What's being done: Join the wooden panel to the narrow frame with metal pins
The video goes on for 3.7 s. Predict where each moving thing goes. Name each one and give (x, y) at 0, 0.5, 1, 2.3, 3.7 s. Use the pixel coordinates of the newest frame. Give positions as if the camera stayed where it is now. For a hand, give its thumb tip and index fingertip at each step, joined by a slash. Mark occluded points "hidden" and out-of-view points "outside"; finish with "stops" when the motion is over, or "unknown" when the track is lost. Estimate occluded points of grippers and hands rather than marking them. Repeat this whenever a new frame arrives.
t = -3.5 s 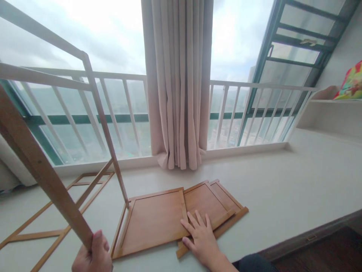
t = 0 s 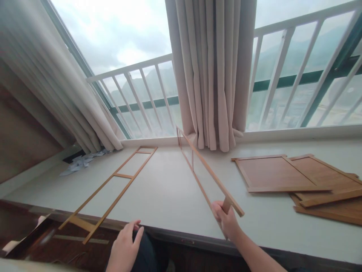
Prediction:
narrow wooden ladder frame: (201, 172) (198, 169) (198, 165) (158, 176) (161, 171)
wooden shelf panel: (274, 175) (274, 175) (274, 175) (274, 175) (276, 164)
left hand: (140, 228)/(140, 224) (131, 247)/(131, 233) (134, 241)/(134, 230) (159, 227)/(161, 208) (177, 207)/(180, 209)
right hand: (214, 203)/(220, 218) (213, 200)/(223, 215) (212, 206)/(217, 211) (155, 216)/(165, 220) (274, 168)/(266, 165)

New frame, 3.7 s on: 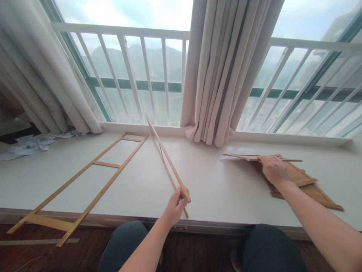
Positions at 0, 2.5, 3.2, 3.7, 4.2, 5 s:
narrow wooden ladder frame: (166, 160) hidden (157, 152) (168, 152) (193, 155) (198, 162)
wooden shelf panel: (261, 159) (121, 205) (114, 192) (130, 190) (153, 196) (162, 202)
right hand: (265, 162)/(258, 160) (128, 190)/(132, 184) (145, 179)/(155, 176) (157, 182)/(164, 180) (175, 190)/(181, 189) (176, 189)/(179, 187)

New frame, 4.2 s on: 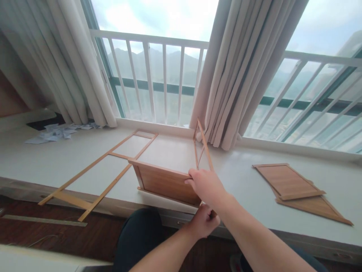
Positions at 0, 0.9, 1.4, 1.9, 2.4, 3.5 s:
narrow wooden ladder frame: (203, 153) (209, 158) (215, 163) (222, 168) (228, 192) (246, 166)
wooden shelf panel: (167, 184) (176, 188) (177, 190) (183, 196) (170, 197) (187, 178)
left hand: (226, 218)/(222, 216) (183, 177)/(182, 169) (192, 186)/(189, 178) (199, 194)/(193, 190) (180, 198)/(173, 196) (201, 174)/(192, 172)

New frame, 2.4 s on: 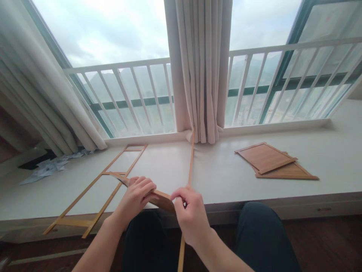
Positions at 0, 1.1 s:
narrow wooden ladder frame: (190, 178) (212, 155)
wooden shelf panel: (150, 195) (167, 177)
left hand: (158, 193)/(154, 194) (177, 170)/(172, 171)
right hand: (179, 200)/(170, 205) (194, 155)/(189, 162)

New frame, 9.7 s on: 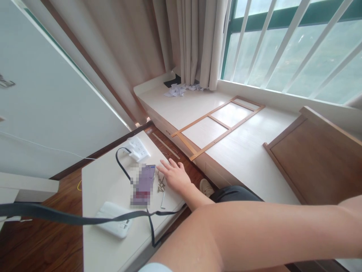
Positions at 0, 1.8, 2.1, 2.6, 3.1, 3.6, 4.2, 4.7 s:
wooden shelf panel: (317, 162) (322, 159) (323, 160) (319, 157) outside outside outside outside
right hand: (168, 174)/(156, 168) (164, 179)/(164, 180) (163, 179)/(163, 180) (196, 194)/(193, 194) outside outside outside outside

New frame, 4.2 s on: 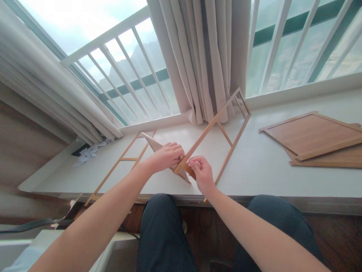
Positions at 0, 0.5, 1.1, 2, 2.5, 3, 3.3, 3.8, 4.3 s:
narrow wooden ladder frame: (219, 136) (227, 131) stops
wooden shelf panel: (167, 157) (173, 153) stops
small metal pin: (188, 164) hidden hidden (196, 162) stops
left hand: (181, 159)/(180, 160) (192, 158)/(193, 158) (194, 162)/(200, 149) (193, 158)/(201, 150) (190, 161)/(199, 150) (187, 160)/(191, 160) (187, 157)/(192, 158) stops
right hand: (190, 161)/(190, 165) (204, 154)/(201, 157) (207, 152)/(203, 156) (197, 166)/(199, 165) (195, 162)/(197, 162) (194, 163)/(197, 164) stops

